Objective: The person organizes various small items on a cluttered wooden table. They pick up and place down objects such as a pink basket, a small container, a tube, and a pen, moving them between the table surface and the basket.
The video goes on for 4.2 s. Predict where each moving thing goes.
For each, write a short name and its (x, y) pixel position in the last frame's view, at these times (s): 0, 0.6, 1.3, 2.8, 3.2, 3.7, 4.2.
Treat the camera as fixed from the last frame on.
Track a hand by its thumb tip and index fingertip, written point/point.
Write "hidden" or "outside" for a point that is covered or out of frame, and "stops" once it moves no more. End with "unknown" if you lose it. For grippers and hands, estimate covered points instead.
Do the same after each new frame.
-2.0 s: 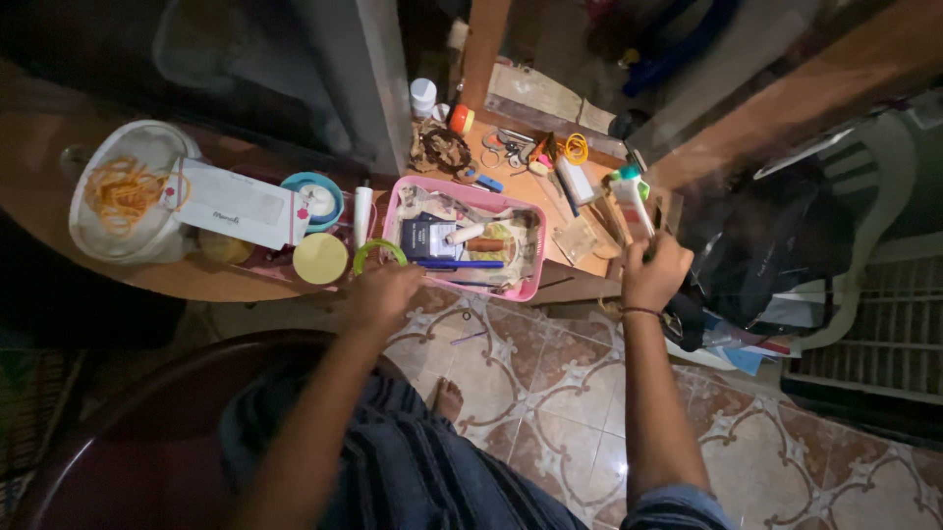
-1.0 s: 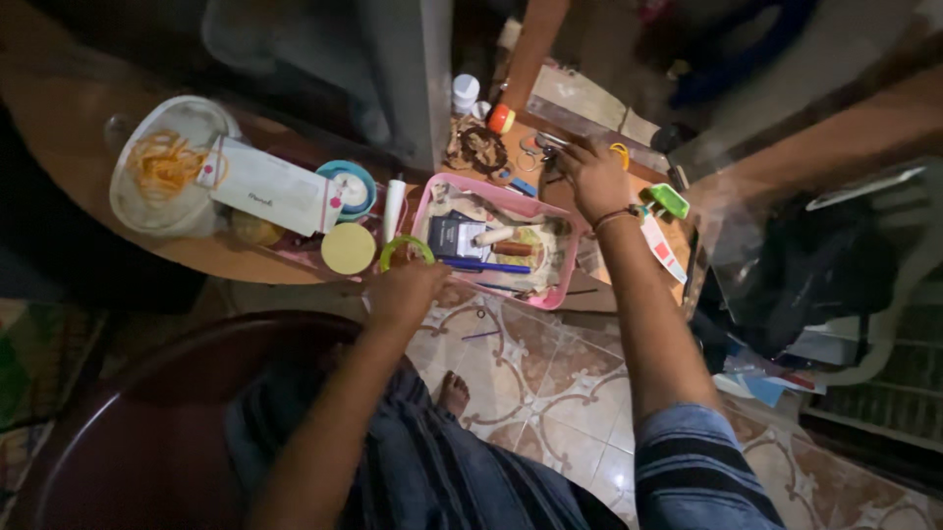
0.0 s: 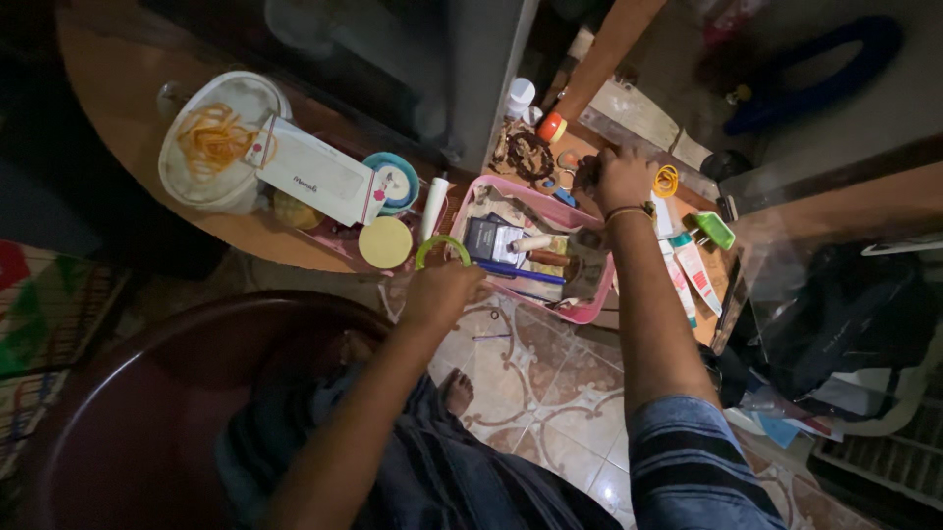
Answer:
bunch of metal nail clippers and keys: (592, 169) (597, 181) (603, 199) (631, 173) (609, 198) (532, 247) (527, 245)
right hand: (597, 167)/(605, 157) (658, 142)/(648, 155) (619, 192)/(616, 184) (633, 169)/(627, 161) (627, 183)/(613, 183) (545, 240)/(545, 228) (538, 226)/(538, 228)

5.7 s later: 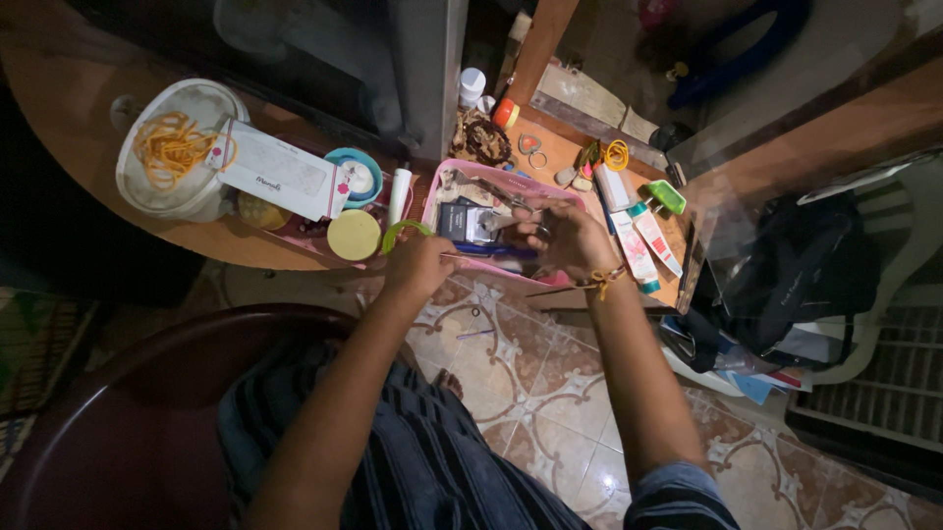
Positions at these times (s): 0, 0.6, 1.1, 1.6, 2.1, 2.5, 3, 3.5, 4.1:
bunch of metal nail clippers and keys: (530, 222) (559, 232) (567, 238) (551, 238) (566, 222) (573, 218) (554, 220) (551, 215) (547, 226)
right hand: (556, 207)/(533, 202) (579, 212)/(560, 206) (581, 226)/(580, 229) (564, 232)/(543, 226) (554, 230)/(557, 219) (559, 223)/(559, 216) (566, 229)/(554, 208) (580, 222)/(567, 201) (565, 230)/(558, 217)

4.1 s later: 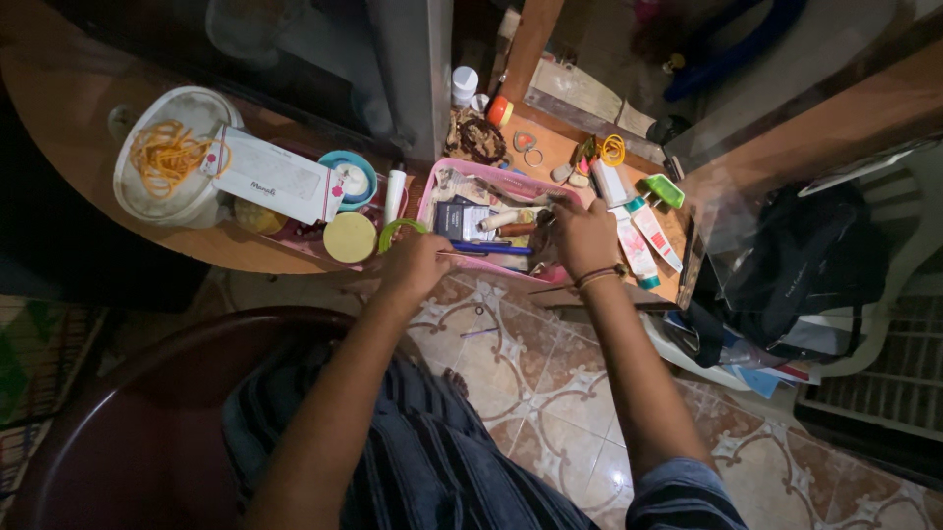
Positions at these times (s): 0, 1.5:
left hand: (458, 262)/(450, 251) (446, 235)/(456, 244)
right hand: (562, 223)/(554, 210) (509, 140)/(524, 112)

